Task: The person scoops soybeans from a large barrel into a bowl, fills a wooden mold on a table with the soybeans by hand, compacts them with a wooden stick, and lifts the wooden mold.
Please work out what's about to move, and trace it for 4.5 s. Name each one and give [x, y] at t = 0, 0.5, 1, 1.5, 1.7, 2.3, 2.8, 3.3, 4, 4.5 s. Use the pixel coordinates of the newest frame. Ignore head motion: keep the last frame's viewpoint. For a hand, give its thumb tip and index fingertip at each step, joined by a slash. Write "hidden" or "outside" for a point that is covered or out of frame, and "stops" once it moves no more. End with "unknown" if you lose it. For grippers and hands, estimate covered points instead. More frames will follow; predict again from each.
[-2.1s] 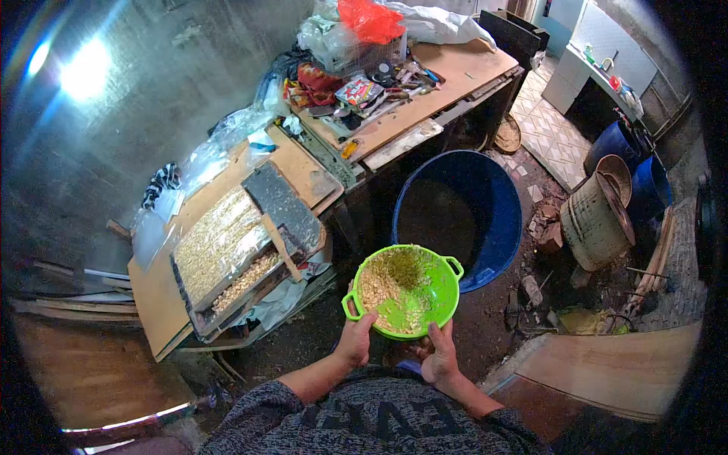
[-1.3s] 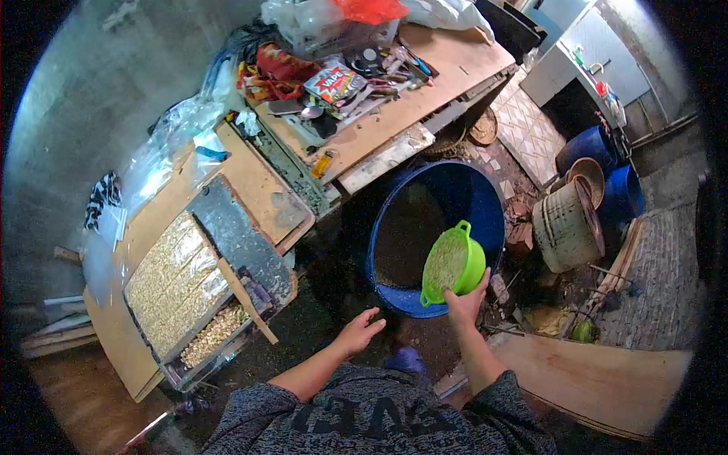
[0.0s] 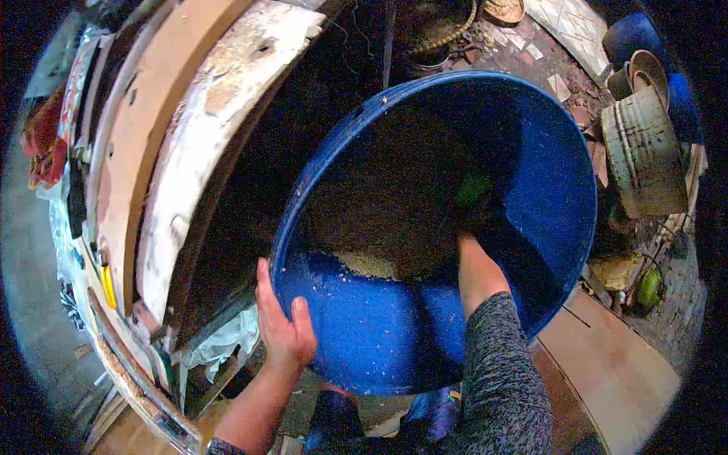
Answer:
green plastic colander bowl: [471, 193] [417, 199] hidden hidden hidden [388, 237] [357, 239] [390, 206] [387, 235] [349, 266]
right hand: [428, 216]/[462, 199] [388, 226]/[413, 204] [393, 180]/[422, 161] [398, 210]/[427, 184] [421, 233]/[453, 217] [376, 252]/[406, 235] [360, 252]/[386, 235] [375, 228]/[385, 220] [388, 249]/[406, 231] [376, 277]/[385, 234]

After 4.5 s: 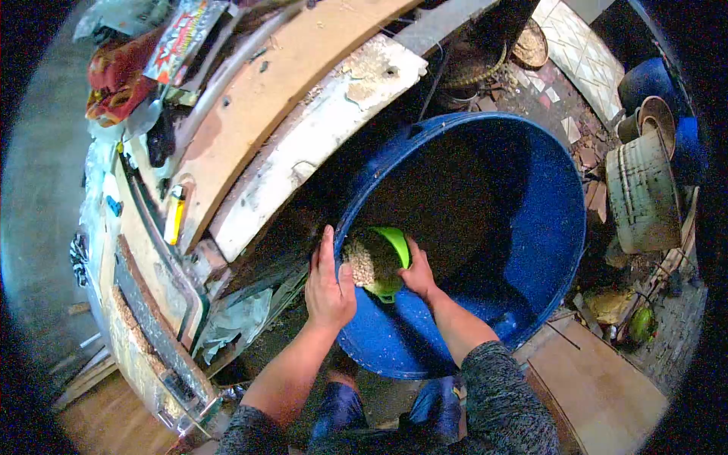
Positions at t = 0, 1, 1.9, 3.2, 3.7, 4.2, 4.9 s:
green plastic colander bowl: [375, 259] [456, 368] outside outside outside outside outside
left hand: [350, 264]/[326, 228] [411, 415]/[391, 372] outside/[369, 451] outside outside outside outside
right hand: [398, 272]/[411, 236] [458, 410]/[489, 377] outside [502, 406]/[488, 399] [421, 420]/[426, 407] outside outside/[165, 450]

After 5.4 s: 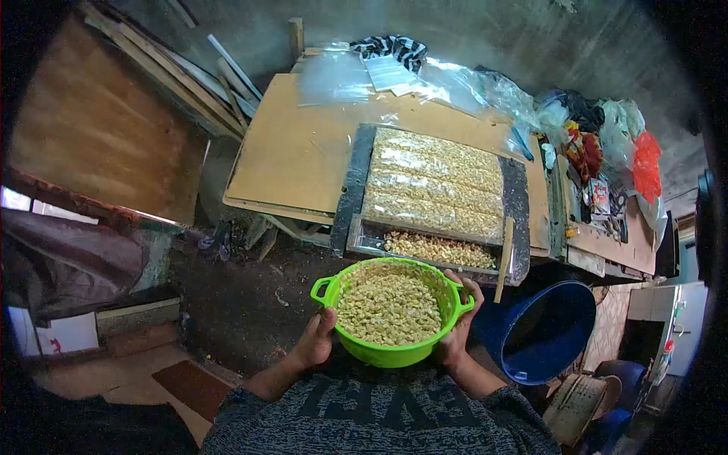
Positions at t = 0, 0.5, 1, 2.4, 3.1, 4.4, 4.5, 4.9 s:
green plastic colander bowl: [391, 309] [383, 292] [390, 288] [482, 292] [441, 292] [400, 282] [409, 284] [443, 289]
left hand: [325, 311]/[348, 299] [322, 282]/[348, 283] [333, 271]/[357, 276] [439, 270]/[447, 276] [390, 277]/[402, 275] [348, 261]/[368, 261] [356, 263]/[375, 263] [397, 262]/[412, 269]
right hand: [438, 340]/[469, 278] [425, 318]/[459, 268] [434, 309]/[464, 265] [522, 309]/[536, 278] [484, 305]/[501, 267] [440, 292]/[465, 257] [450, 295]/[474, 259] [486, 304]/[505, 272]

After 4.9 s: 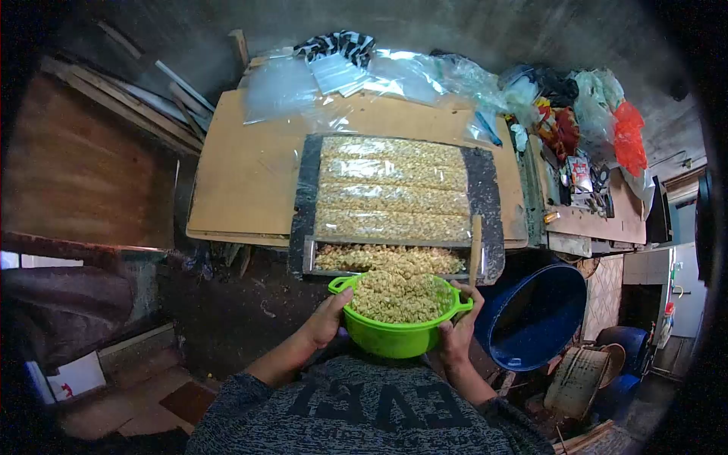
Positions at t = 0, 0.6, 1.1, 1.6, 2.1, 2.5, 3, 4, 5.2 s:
green plastic colander bowl: [399, 311] [409, 313] [353, 311] [345, 307] [354, 316] [383, 318] [384, 320] [334, 332] [329, 327]
left hand: [347, 288]/[368, 288] [354, 296]/[374, 294] [294, 296]/[322, 292] [291, 289]/[316, 285] [303, 293]/[328, 295] [329, 295]/[352, 286] [336, 330]/[350, 311] [312, 361]/[289, 329] [300, 348]/[287, 314]
right hand: [442, 328]/[470, 283] [452, 329]/[475, 282] [392, 326]/[424, 276] [380, 318]/[414, 274] [390, 335]/[429, 291] [421, 342]/[459, 293] [447, 342]/[452, 294] [294, 325]/[288, 332] [324, 249]/[326, 243]

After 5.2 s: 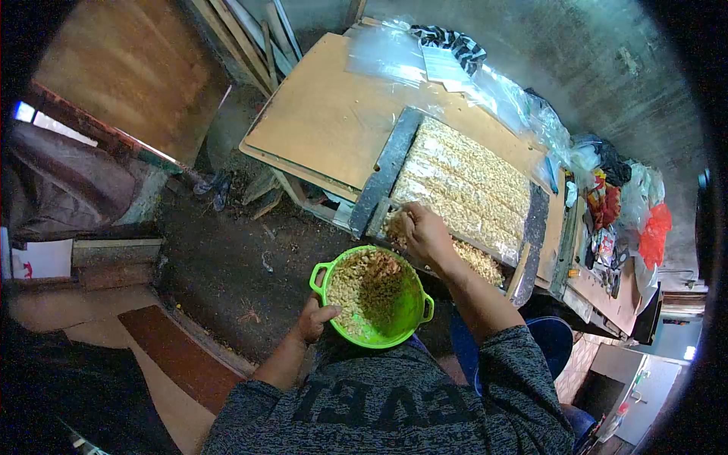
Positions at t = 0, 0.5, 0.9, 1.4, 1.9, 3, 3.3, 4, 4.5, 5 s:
green plastic colander bowl: [372, 297] [380, 299] [370, 302] [364, 304] [366, 304] [371, 304] [368, 303] [359, 294] stops
left hand: [336, 310]/[326, 270] [343, 312]/[339, 272] [334, 316]/[329, 279] [327, 317]/[320, 287] [330, 317]/[321, 283] [342, 319]/[329, 279] [339, 319]/[327, 276] [326, 309]/[317, 267] [326, 305]/[318, 264] [328, 303]/[319, 260]
right hand: [404, 216]/[405, 211] [441, 247]/[443, 233] [439, 285]/[433, 286] [434, 271]/[429, 271] [435, 280]/[433, 269] [347, 317]/[347, 305] [335, 322]/[334, 324] [407, 216]/[404, 210] [396, 229]/[393, 222] [398, 222]/[395, 210]

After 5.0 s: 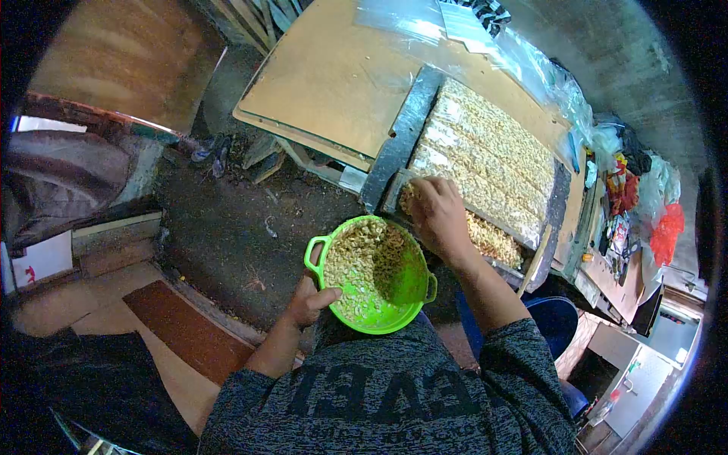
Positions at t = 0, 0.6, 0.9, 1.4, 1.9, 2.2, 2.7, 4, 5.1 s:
green plastic colander bowl: [372, 274] [375, 274] [380, 276] [391, 279] [408, 285] [414, 287] [424, 291] [449, 300] [462, 304]
left hand: [339, 294]/[328, 241] [340, 293]/[331, 241] [344, 293]/[336, 244] [354, 295]/[346, 248] [372, 300]/[366, 252] [377, 302]/[373, 254] [388, 304]/[384, 260] [417, 312]/[415, 272] [433, 313]/[434, 277]
right hand: [418, 199]/[415, 185] [413, 206]/[413, 197] [427, 212]/[430, 200] [437, 218]/[439, 204] [442, 222]/[446, 209] [459, 230]/[461, 217] [468, 238]/[469, 224] [490, 254]/[493, 239] [510, 261]/[516, 251]

